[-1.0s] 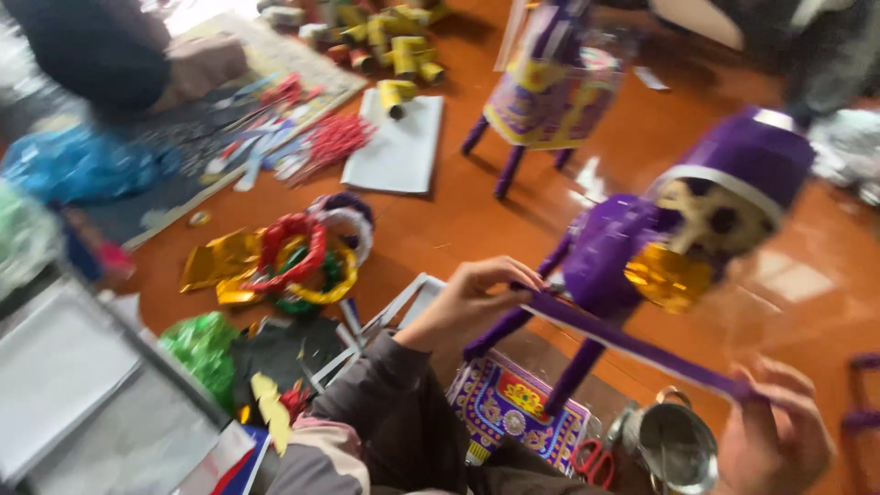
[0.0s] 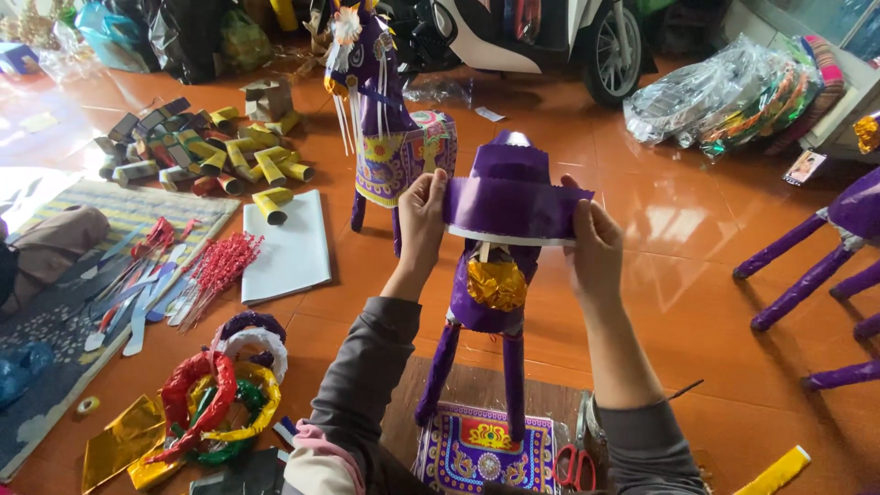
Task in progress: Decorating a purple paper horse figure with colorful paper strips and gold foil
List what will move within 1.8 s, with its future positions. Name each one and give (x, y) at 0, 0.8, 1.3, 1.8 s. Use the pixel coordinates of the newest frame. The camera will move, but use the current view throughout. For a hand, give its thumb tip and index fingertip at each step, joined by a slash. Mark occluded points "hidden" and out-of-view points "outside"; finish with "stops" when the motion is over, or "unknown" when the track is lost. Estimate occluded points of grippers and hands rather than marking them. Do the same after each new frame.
left hand: (438, 173)/(449, 195) (466, 176)/(472, 197) (472, 186)/(476, 176) (470, 228)/(468, 200)
right hand: (583, 195)/(568, 209) (566, 208)/(553, 219) (545, 210)/(551, 200) (551, 224)/(541, 210)

